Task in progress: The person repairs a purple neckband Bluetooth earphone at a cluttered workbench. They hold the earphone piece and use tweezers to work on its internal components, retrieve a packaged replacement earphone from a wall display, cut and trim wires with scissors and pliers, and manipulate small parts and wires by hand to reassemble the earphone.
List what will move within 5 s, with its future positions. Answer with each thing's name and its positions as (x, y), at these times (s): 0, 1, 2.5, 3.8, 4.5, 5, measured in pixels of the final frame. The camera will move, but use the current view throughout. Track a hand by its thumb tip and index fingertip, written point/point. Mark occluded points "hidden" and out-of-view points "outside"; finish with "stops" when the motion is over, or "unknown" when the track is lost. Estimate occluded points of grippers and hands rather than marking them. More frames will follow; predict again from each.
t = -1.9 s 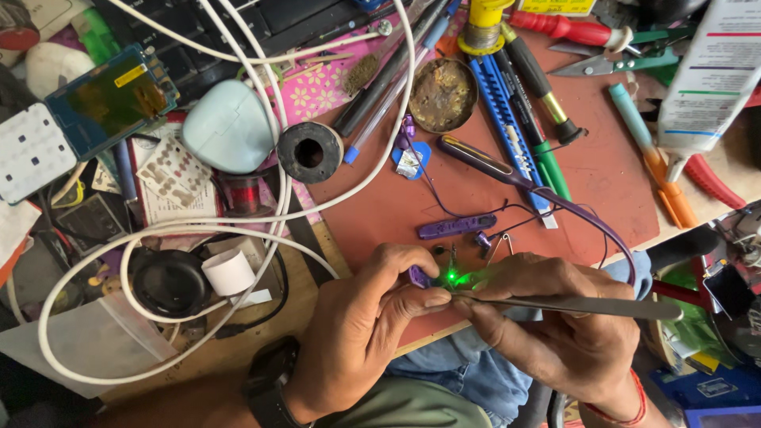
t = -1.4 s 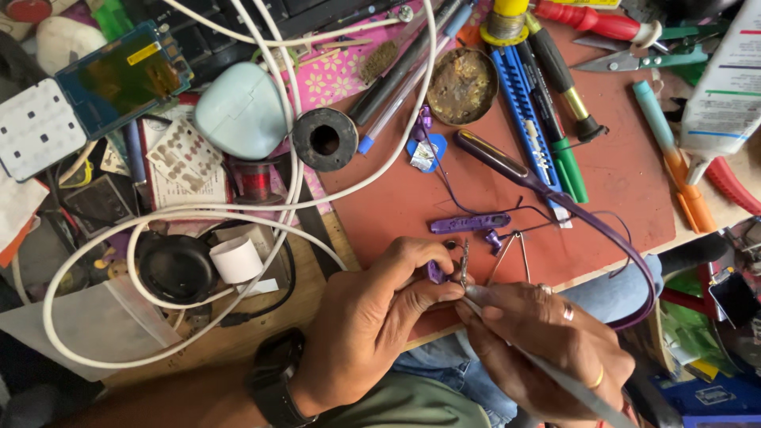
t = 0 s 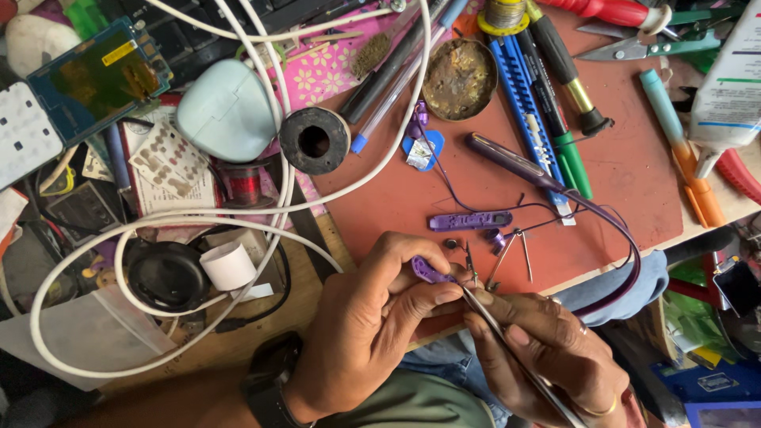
purple neckband earphone: (636, 262) (634, 259) (646, 269) (659, 284) (648, 270) (638, 265)
metal tweezers: (523, 363) (529, 322) (505, 316) (503, 318) (554, 315) (590, 313)
left hand: (442, 284)/(438, 262) (447, 286)/(440, 264) (447, 292)/(447, 275) (447, 296)/(451, 277) (451, 305)/(456, 280) (449, 300)/(448, 278)
right hand: (472, 334)/(523, 338) (532, 333)/(564, 325) (508, 319)/(507, 325) (524, 319)/(512, 332) (576, 318)/(548, 257) (595, 334)/(592, 282)

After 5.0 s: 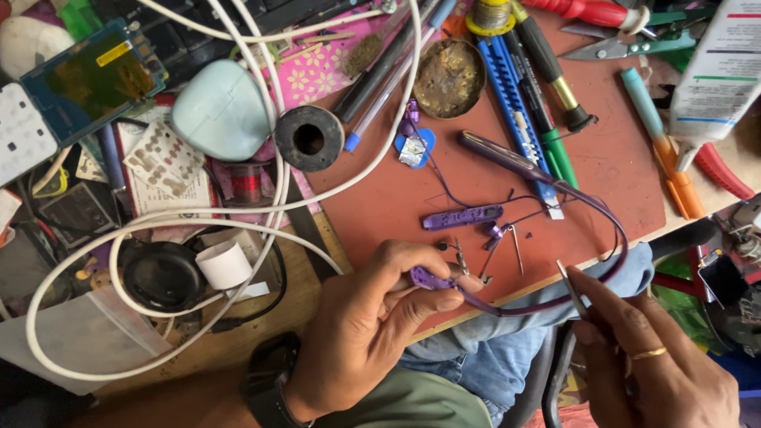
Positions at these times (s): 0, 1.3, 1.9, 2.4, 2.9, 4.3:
purple neckband earphone: (623, 252) (636, 260) (639, 250) (639, 231) (632, 247) (621, 322)
metal tweezers: (580, 304) (503, 318) (502, 317) (478, 328) (501, 304) (632, 132)
left hand: (444, 293)/(442, 271) (434, 268)/(433, 249) (437, 270)/(431, 257) (431, 263)/(425, 254) (429, 268)/(422, 254) (436, 274)/(431, 260)
right hand: (586, 325)/(581, 274) (507, 330)/(520, 304) (496, 313)/(511, 300) (494, 310)/(502, 321) (493, 308)/(508, 302) (667, 160)/(685, 140)

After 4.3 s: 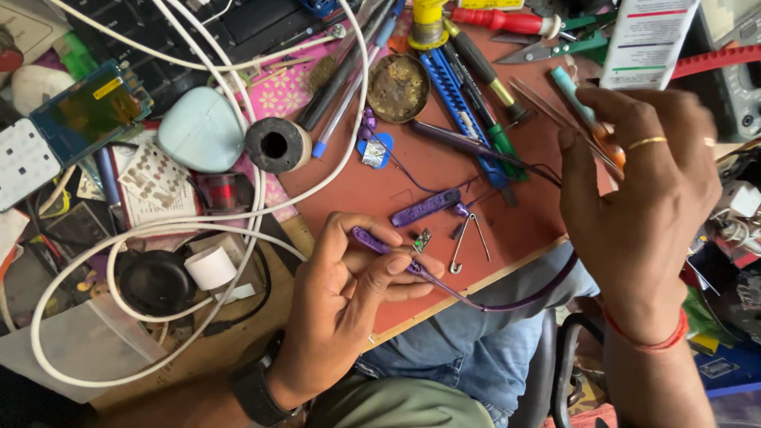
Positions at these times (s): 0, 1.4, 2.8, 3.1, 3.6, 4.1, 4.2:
purple neckband earphone: (559, 281) (564, 242) (568, 219) (560, 217) (565, 218) (569, 215) (561, 214)
safety pin: (468, 238) (462, 280) (460, 305) (463, 301) (472, 302) (477, 298) (480, 298)
right hand: (587, 139)/(594, 118) (479, 297)/(498, 292) (455, 293)/(461, 285) (449, 292)/(462, 283) (451, 291)/(466, 282) stops

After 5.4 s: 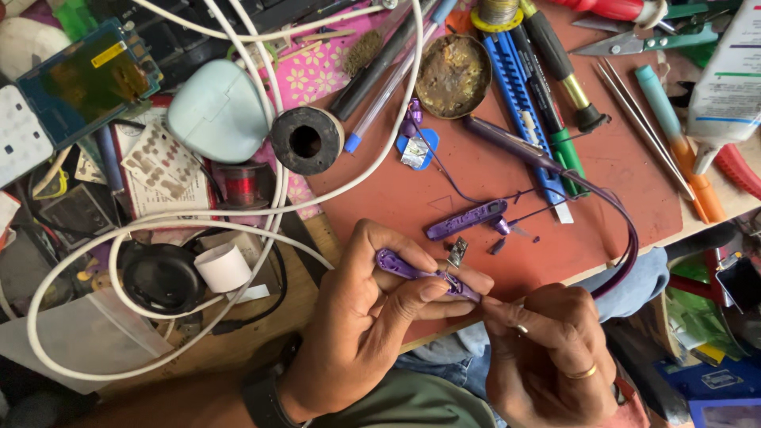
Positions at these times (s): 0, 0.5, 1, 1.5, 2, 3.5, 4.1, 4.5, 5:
purple neckband earphone: (634, 244) (631, 244) (635, 249) (649, 257) (660, 256) (580, 285) (562, 274) (549, 297) (548, 286)
safety pin: (517, 327) (522, 313) (529, 312) (519, 314) (522, 316) (714, 223) hidden hidden hidden
green-handled snips: (637, 37) (637, 37) (637, 37) (637, 37) (637, 37) (637, 37) (637, 37) (637, 37) (665, 28)
left hand: (432, 283)/(425, 263) (433, 282)/(424, 268) (438, 284)/(433, 265) (438, 290)/(436, 269) (442, 293)/(436, 273) (437, 301)/(432, 261) (443, 310)/(408, 256) (460, 366)/(439, 313) outside/(413, 387)
right hand: (478, 305)/(505, 302) (491, 307)/(508, 307) (493, 323)/(515, 320) (486, 316)/(504, 304) (492, 318)/(509, 299) (743, 266)/(760, 248) outside (681, 365)/(712, 330) (643, 314)/(682, 284)

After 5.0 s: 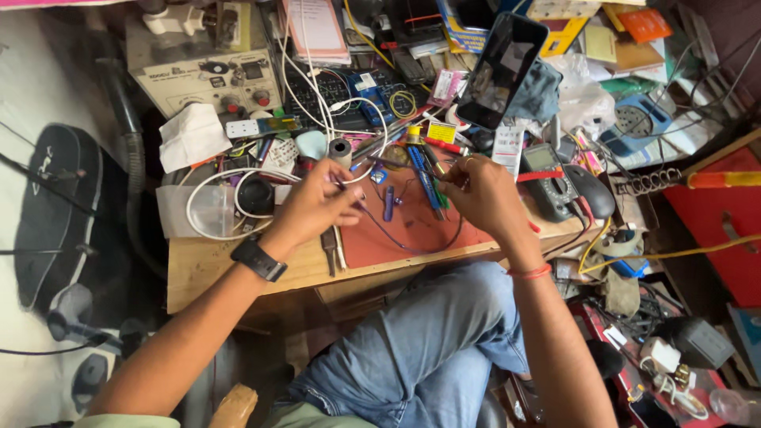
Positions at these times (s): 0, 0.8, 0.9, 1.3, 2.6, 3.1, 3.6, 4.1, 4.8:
green-handled snips: (477, 159) (487, 156) (484, 156) (400, 128) outside outside outside outside outside
left hand: (368, 181)/(359, 170) (282, 245)/(245, 219) (294, 254)/(262, 224) (276, 267)/(250, 244) unknown
right hand: (437, 185)/(449, 178) (484, 145)/(476, 142) (480, 144)/(477, 138) (369, 159)/(377, 155) outside outside outside outside outside

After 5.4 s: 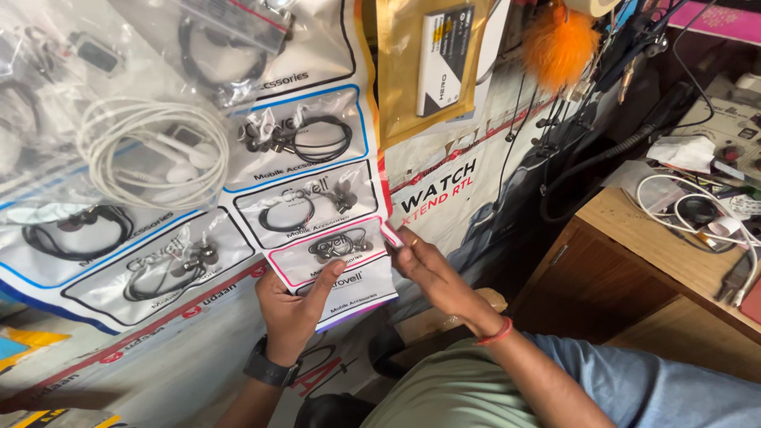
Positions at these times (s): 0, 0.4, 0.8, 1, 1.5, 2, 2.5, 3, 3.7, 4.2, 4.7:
green-handled snips: (395, 244) (426, 251) (428, 243) (428, 232) (403, 216) (425, 211) (504, 217) (635, 264) outside outside outside
coiled black wired earphones: (340, 246) (340, 246) (340, 246) (343, 240) (342, 240) (373, 236) (456, 235) (604, 269) outside outside outside
strip of earphone packets: (312, 212) (307, 207) (310, 209) (310, 208) (311, 208) (317, 213) (299, 184) hidden hidden hidden hidden
left hand: (336, 265)/(330, 253) (332, 259)/(325, 249) (335, 257)/(329, 250) (337, 258)/(332, 252) (338, 259)/(332, 245) (343, 259)/(336, 250) (371, 293)/(367, 272) (553, 307)/(551, 295) outside outside outside
right hand: (396, 247)/(383, 236) (388, 254)/(386, 236) (383, 247)/(383, 232) (379, 246)/(373, 220) (351, 255)/(354, 241) (384, 228)/(395, 226) (458, 227)/(458, 223) (592, 271)/(597, 263) outside outside outside

